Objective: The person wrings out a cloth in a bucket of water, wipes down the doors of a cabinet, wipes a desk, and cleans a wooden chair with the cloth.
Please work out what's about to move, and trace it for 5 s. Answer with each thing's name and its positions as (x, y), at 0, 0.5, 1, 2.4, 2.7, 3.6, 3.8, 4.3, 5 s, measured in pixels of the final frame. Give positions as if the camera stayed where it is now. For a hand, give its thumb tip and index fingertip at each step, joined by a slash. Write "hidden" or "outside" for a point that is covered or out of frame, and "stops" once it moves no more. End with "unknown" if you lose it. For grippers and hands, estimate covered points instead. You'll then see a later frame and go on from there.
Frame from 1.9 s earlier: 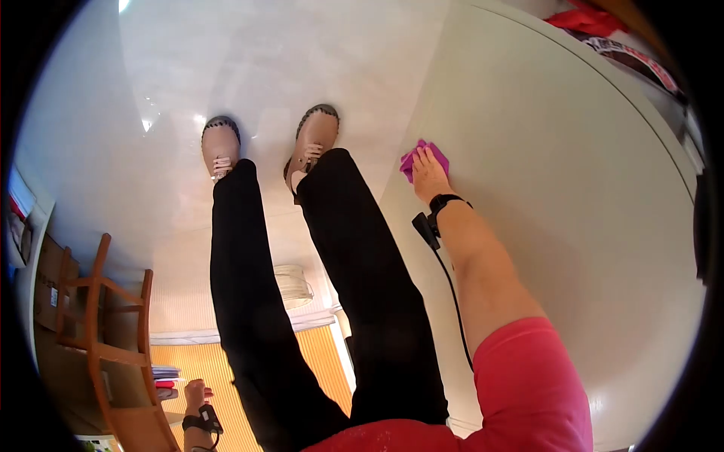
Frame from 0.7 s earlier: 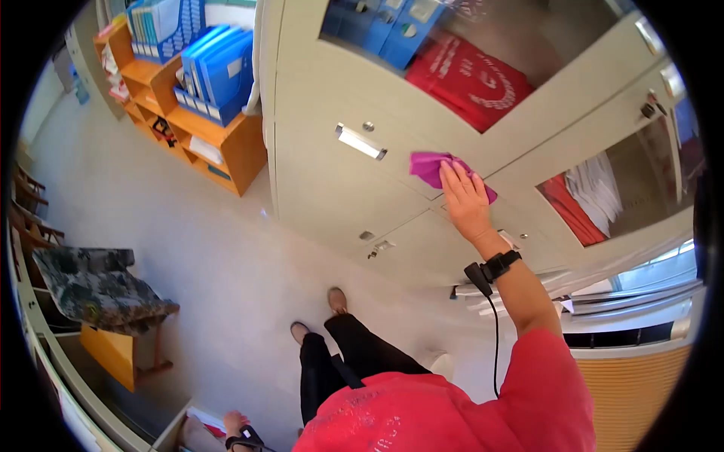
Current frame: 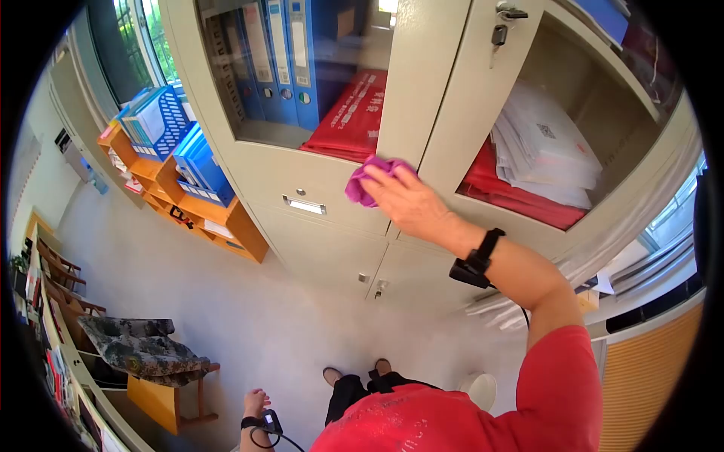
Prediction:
purple cloth: (376, 181) (380, 149) (470, 75) hidden hidden outside outside (375, 25) (353, 136)
left hand: (262, 394)/(262, 391) (276, 398)/(273, 393) (282, 392)/(277, 386) (416, 190)/(457, 173) (414, 193)/(456, 172) (409, 6)/outside outside outside (370, 169)/(357, 138)
right hand: (387, 199)/(375, 181) (399, 178)/(387, 150) (466, 112)/(470, 76) unknown

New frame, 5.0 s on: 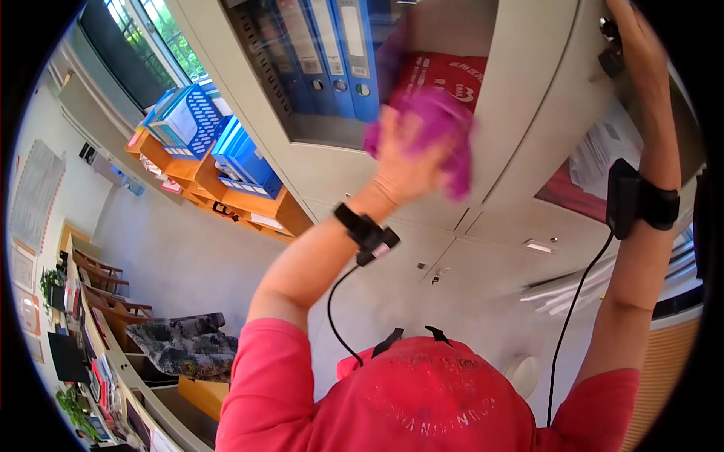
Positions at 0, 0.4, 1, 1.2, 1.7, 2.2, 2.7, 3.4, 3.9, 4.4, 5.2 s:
purple cloth: (428, 136) (267, 66) (486, 152) (597, 136) hidden (644, 211) (572, 255) (541, 260) (611, 361) (589, 399) (581, 410)
silver-gray curtain: (577, 288) (577, 288) (577, 288) (577, 288) (577, 288) (577, 288) (577, 288) (577, 288) (577, 288) (625, 124) (672, 190)
left hand: (449, 171)/(432, 137) (311, 75)/(280, 59) (483, 164)/(511, 144) (591, 156)/(605, 127) unknown

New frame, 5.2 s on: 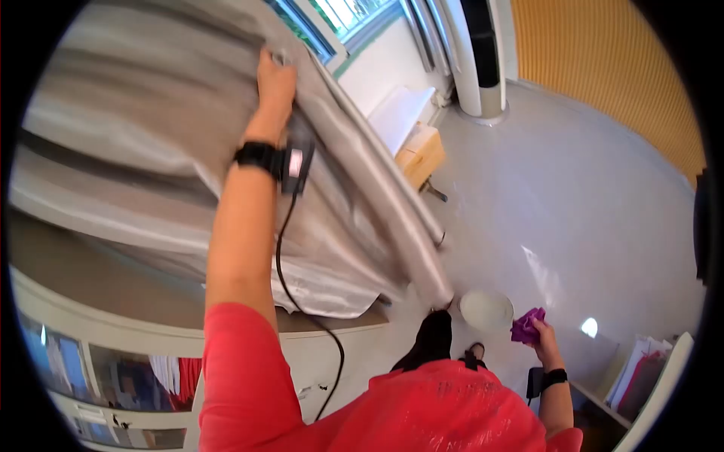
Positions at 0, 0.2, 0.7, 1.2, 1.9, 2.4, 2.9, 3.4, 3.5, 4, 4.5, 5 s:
purple cloth: (527, 327) (528, 326) (542, 332) (516, 396) outside outside outside (458, 451) outside outside (449, 451) (484, 449)
white plastic bucket: (486, 310) (486, 310) (486, 310) (486, 310) (486, 310) (495, 295) (489, 295) (509, 293) (504, 292) (545, 277) (598, 257) (613, 250)
silver-gray curtain: (215, 158) (267, 143) (348, 144) (406, 147) stops
left hand: (288, 67)/(279, 45) (321, 22)/(314, 8) (338, 2)/(330, 4) (448, 93)/(451, 77) (467, 273)/(459, 270) (478, 280)/(474, 289) (471, 287)/(467, 292) (497, 280)/(502, 285) (493, 275)/(496, 279) (547, 254)/(544, 254) (600, 241)/(596, 243) (615, 241)/(609, 243)
right hand: (536, 316)/(529, 319) (538, 316)/(530, 319) (551, 329)/(544, 331) (517, 400)/(521, 394) outside outside outside (465, 450)/(459, 450) outside outside outside (490, 447)/(487, 447)

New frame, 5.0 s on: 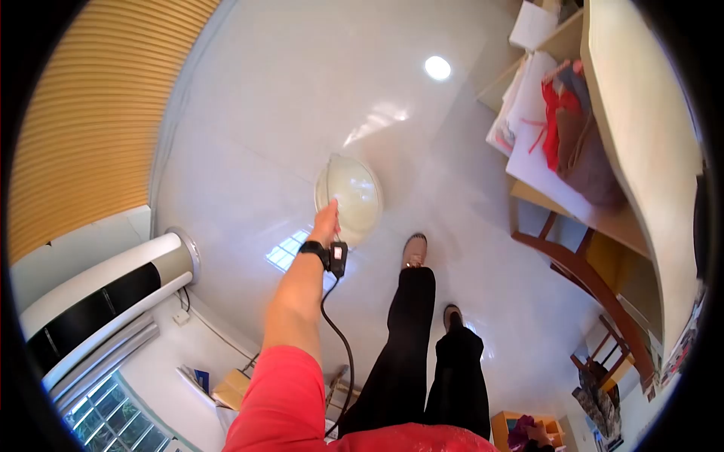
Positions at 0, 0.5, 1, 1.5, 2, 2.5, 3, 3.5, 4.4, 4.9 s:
purple cloth: (521, 432) (546, 385) (537, 317) (445, 335) (429, 268) (364, 131) (259, 31) (257, 79) (284, 27) (289, 59)
white plastic bucket: (348, 201) (313, 223) (249, 118) (273, 46) (288, 53) stops
left hand: (333, 198)/(337, 213) (295, 217)/(292, 235) (235, 122)/(236, 136) (258, 44)/(258, 55) (233, 68)/(231, 66) (197, 121)/(199, 126) (269, 1)/(301, 30) (251, 59)/(259, 60) (217, 51)/(225, 56) (250, 44)/(258, 52)
right hand: (526, 423)/(526, 421) (549, 389)/(546, 383) (541, 322)/(540, 315) (453, 341)/(457, 329) (432, 287)/(455, 266) (388, 145)/(389, 140) (229, 26)/(281, 3) (274, 86)/(277, 88) (281, 32)/(285, 32) (284, 62)/(288, 61)

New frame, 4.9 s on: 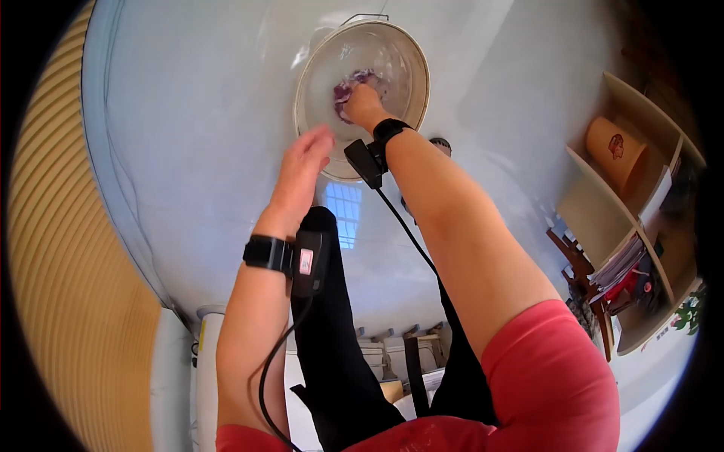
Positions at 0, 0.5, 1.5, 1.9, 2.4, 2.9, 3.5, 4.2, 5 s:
purple cloth: (354, 95) (368, 135) hidden hidden outside (611, 444) (598, 414) (632, 380) (647, 375)
left hand: (323, 137)/(325, 129) (352, 112)/(370, 120) (357, 140)/(346, 141) (383, 177)/(367, 160) outside unknown
right hand: (345, 102)/(349, 97) (382, 168)/(377, 154) (343, 102)/(330, 101) (354, 101)/(347, 109) outside (604, 434)/(608, 427) (594, 422)/(602, 409) (633, 388)/(639, 378) (642, 370)/(653, 360)

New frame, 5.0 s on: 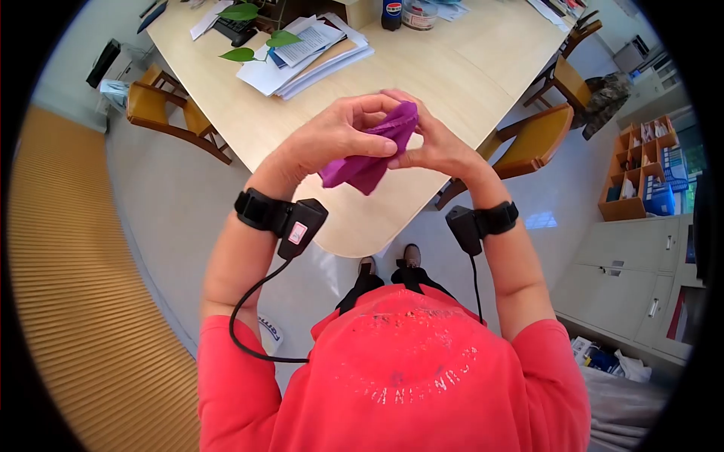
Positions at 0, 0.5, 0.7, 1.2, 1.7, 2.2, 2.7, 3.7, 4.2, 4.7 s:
purple cloth: (371, 153) (388, 143) (375, 123) (368, 179) (377, 172) (402, 103) (378, 179) (353, 160) (414, 146) (336, 184)
left hand: (392, 142)/(401, 112) (302, 143)/(301, 138) (292, 135)/(298, 127) (358, 227)/(365, 213) (352, 215)/(356, 197) (316, 90)/(323, 83) (327, 204)/(337, 200) (271, 214)/(268, 194) (248, 252)/(245, 238) (267, 183)/(254, 169)
right hand: (391, 163)/(388, 109) (418, 108)/(427, 100) (432, 121)/(439, 110) (380, 236)/(366, 194) (404, 179)/(396, 160) (497, 86)/(487, 84) (447, 185)/(446, 187) (330, 176)/(340, 144) (398, 157)/(396, 133) (327, 198)/(318, 174)

